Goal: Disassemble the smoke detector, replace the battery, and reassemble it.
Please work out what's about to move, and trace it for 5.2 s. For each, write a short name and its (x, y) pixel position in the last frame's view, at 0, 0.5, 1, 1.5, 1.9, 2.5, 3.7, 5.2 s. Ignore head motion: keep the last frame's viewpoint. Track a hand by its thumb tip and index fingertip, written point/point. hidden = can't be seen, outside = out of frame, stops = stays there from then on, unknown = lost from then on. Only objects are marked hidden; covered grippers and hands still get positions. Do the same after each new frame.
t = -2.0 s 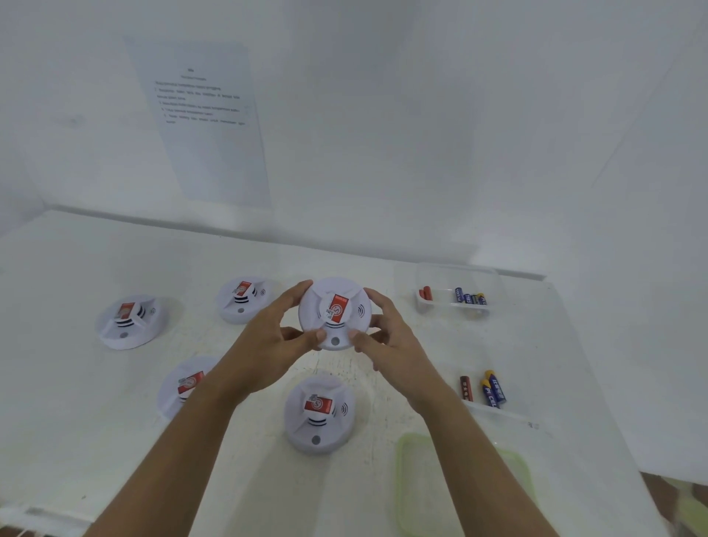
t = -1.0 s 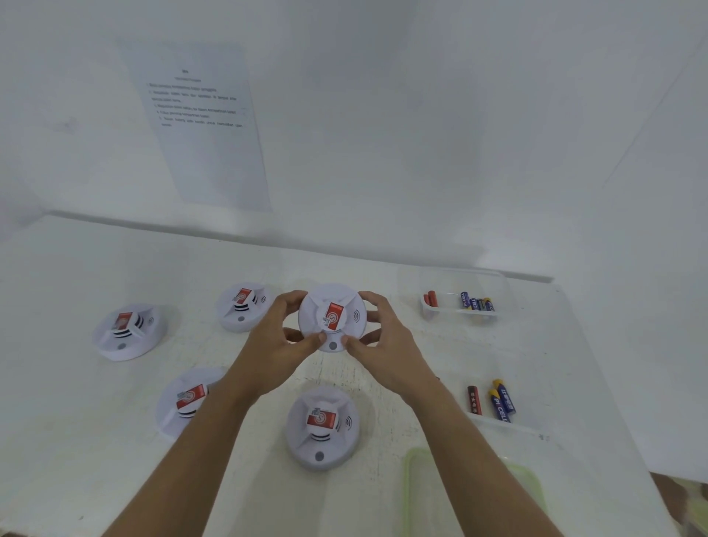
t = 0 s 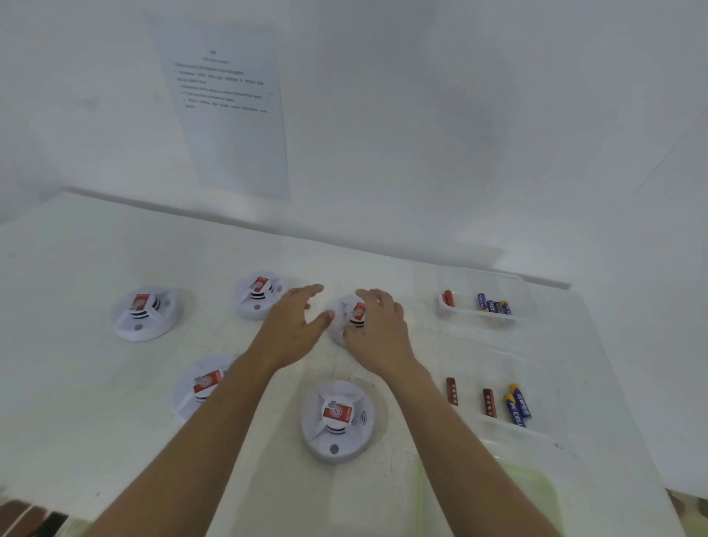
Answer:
white smoke detector: (206, 386) (200, 391) (201, 392) (269, 386) (372, 374) (424, 412) (371, 405) (264, 386)
white mounting plate: hidden hidden hidden hidden (363, 357) (407, 393) (354, 388) (243, 398)
left hand: (331, 311)/(321, 285) (166, 376)/(162, 356) (153, 405)/(144, 382) (210, 393)/(213, 370) (327, 384)/(339, 363) (413, 452)/(393, 365) (351, 444)/(339, 385) (232, 360)/(229, 335)
right hand: (350, 325)/(358, 288) (200, 408)/(221, 338) (187, 428)/(210, 353) (247, 402)/(279, 331) (371, 410)/(374, 334) (430, 459)/(397, 363) (375, 450)/(354, 358) (284, 365)/(286, 348)

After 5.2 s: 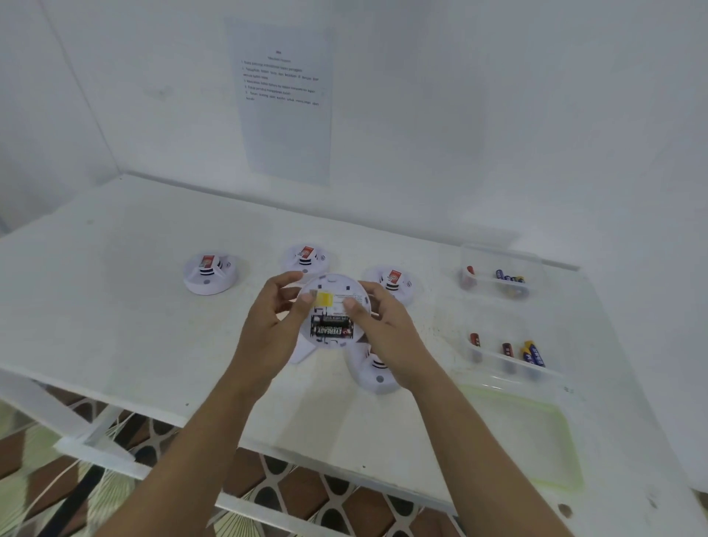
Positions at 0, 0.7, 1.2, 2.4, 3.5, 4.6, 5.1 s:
white smoke detector: (335, 310) (357, 322) (390, 317) (577, 308) (560, 313) (581, 310) (586, 287)
black AA battery: (331, 331) (340, 334) (377, 328) (499, 347) stops
black AA battery: (331, 320) (349, 327) (383, 324) (552, 310) (543, 319) (490, 346) (490, 346)
left hand: (308, 292)/(304, 273) (331, 316)/(340, 305) (363, 310)/(373, 307) (519, 321)/(509, 323) (554, 331)/(552, 334) (509, 326)/(498, 320) (538, 279)/(515, 285)
right hand: (348, 298)/(346, 289) (368, 291)/(363, 283) (405, 291)/(393, 276) (602, 289)/(595, 276) (584, 295)/(571, 282) (606, 292)/(595, 280) (611, 273)/(602, 262)

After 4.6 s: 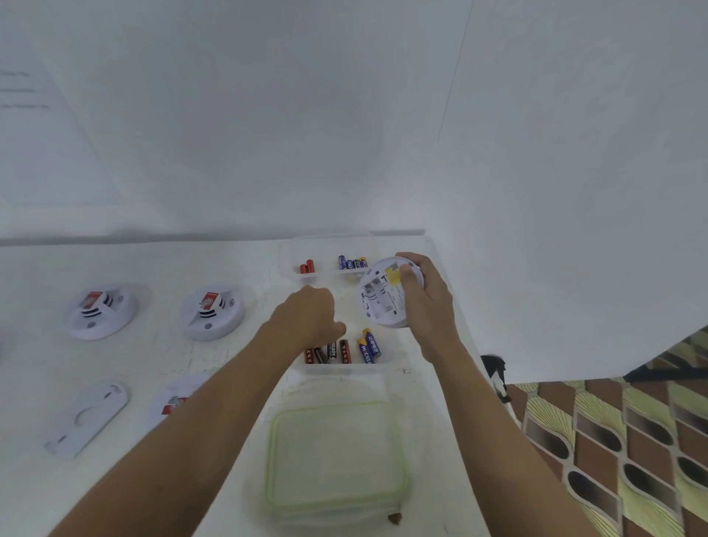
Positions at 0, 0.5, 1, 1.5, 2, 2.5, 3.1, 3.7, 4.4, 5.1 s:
white smoke detector: (389, 291) (396, 264) (405, 253) (404, 254) (395, 251) (398, 254) (408, 253) (403, 253) (362, 272) (219, 325)
blue and yellow AA battery: (342, 262) (342, 262) (343, 261) (342, 261) (383, 242) (388, 259) (399, 255) (395, 255) (351, 272) (209, 328)
blue and yellow AA battery: (350, 264) (350, 264) (350, 264) (350, 264) hidden hidden (350, 261) (357, 229) (342, 272) (192, 332)
left hand: (338, 322)/(318, 323) (350, 266)/(331, 278) (349, 267)/(343, 251) (336, 250)/(340, 256) (378, 228)/(372, 229) (384, 259)/(383, 263) (357, 270)/(347, 260) (355, 229)/(360, 220) (345, 285)/(346, 270) (201, 336)/(201, 313)
right hand: (408, 267)/(396, 257) (414, 243)/(406, 233) (422, 234)/(414, 225) (420, 235)/(413, 226) (413, 233)/(406, 223) (411, 233)/(403, 225) (425, 234)/(418, 225) (419, 235)/(414, 226) (381, 251)/(374, 238) (217, 331)/(225, 282)

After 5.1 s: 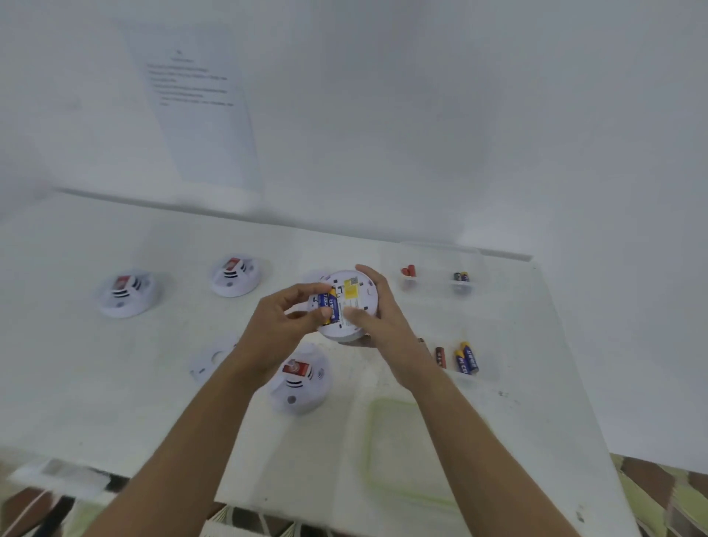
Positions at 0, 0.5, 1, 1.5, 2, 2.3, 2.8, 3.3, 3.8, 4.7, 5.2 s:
white smoke detector: (345, 306) (286, 320) (307, 321) (291, 324) (290, 331) (289, 343) (290, 342) (289, 345) (291, 339) (235, 316) (211, 318)
white mounting plate: (212, 360) (212, 360) (232, 348) (253, 302) (274, 328) (275, 342) (284, 337) (284, 342) (289, 327) hidden hidden
blue and yellow AA battery: (334, 307) (276, 320) (295, 321) (280, 335) hidden hidden hidden hidden hidden hidden hidden
blue and yellow AA battery: (324, 307) (264, 322) (283, 321) (268, 337) hidden hidden hidden hidden hidden hidden hidden
left hand: (331, 312)/(332, 292) (229, 306)/(245, 298) (247, 364)/(230, 329) (239, 289)/(240, 308) (263, 331)/(271, 306) (277, 366)/(275, 314) (290, 361)/(283, 310) (286, 365)/(286, 318) (259, 372)/(271, 326) (244, 348)/(216, 276) (217, 349)/(194, 280)
right hand: (343, 311)/(354, 270) (283, 366)/(295, 293) (296, 371)/(318, 298) (285, 370)/(297, 298) (284, 373)/(287, 305) (286, 385)/(292, 310) (290, 384)/(291, 306) (286, 388)/(286, 312) (283, 355)/(283, 326) (268, 306)/(265, 278) (243, 308)/(242, 281)

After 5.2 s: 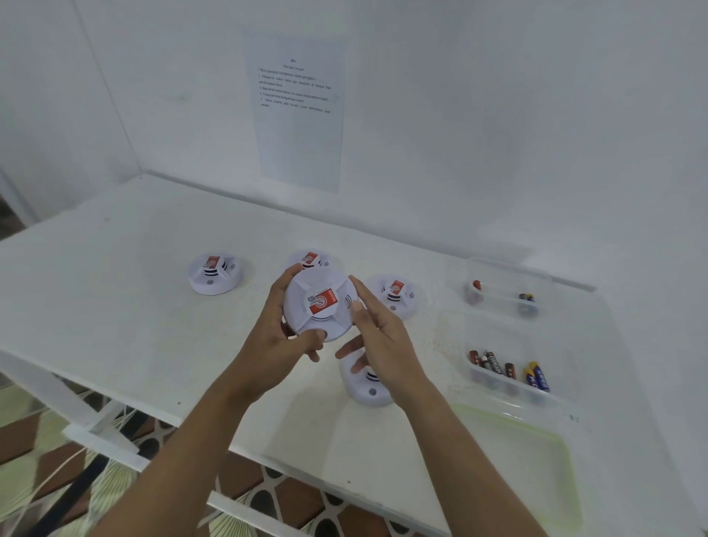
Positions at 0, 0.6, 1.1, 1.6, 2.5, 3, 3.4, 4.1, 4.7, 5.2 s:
white smoke detector: (321, 303) (289, 308) (300, 310) (351, 303) (386, 297) (358, 291) (313, 288) (270, 291) (269, 302) (270, 322)
left hand: (326, 333)/(309, 267) (291, 339)/(271, 272) (305, 339)/(286, 275) (323, 306)/(332, 273) (370, 299)/(367, 265) (346, 285)/(347, 254) (293, 285)/(287, 248) (248, 286)/(244, 267) (241, 296)/(246, 279) (245, 314)/(248, 303)
right hand: (352, 298)/(348, 273) (326, 304)/(316, 279) (336, 305)/(328, 279) (386, 298)/(377, 273) (413, 295)/(402, 271) (383, 290)/(375, 265) (337, 290)/(335, 261) (301, 299)/(299, 267) (295, 302)/(295, 286) (284, 321)/(289, 328)

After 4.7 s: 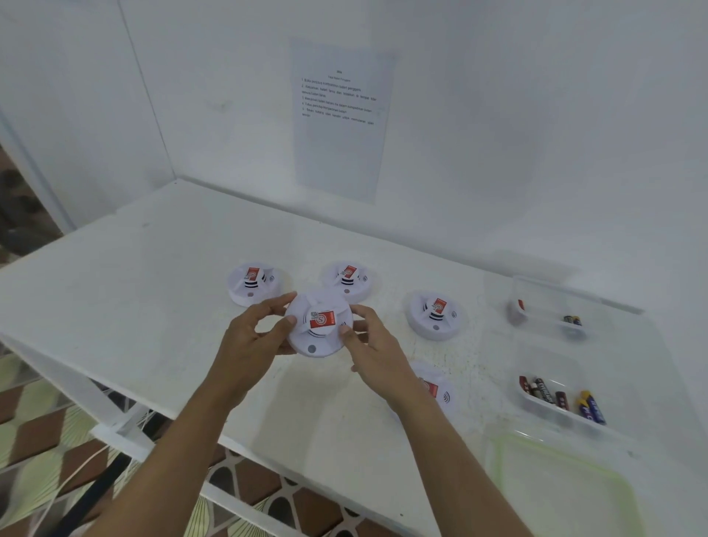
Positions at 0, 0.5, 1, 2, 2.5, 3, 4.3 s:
white smoke detector: (319, 322) (312, 339) stops
white smoke detector: (347, 279) (347, 279) (346, 279) (357, 300) (410, 340) (461, 390) (458, 360)
white mounting plate: hidden hidden hidden hidden (415, 335) (479, 394) (352, 384)
left hand: (292, 315)/(295, 297) (288, 330)/(288, 317) (268, 337)/(264, 329) (265, 328)/(260, 311) (378, 343)/(389, 331) (448, 399)/(455, 364) (357, 405)/(335, 375)
right hand: (345, 323)/(344, 306) (327, 339)/(333, 346) (331, 295)/(338, 273) (330, 304)/(362, 267) (416, 356)/(424, 316) (468, 456)/(469, 369) (456, 410)/(475, 338)

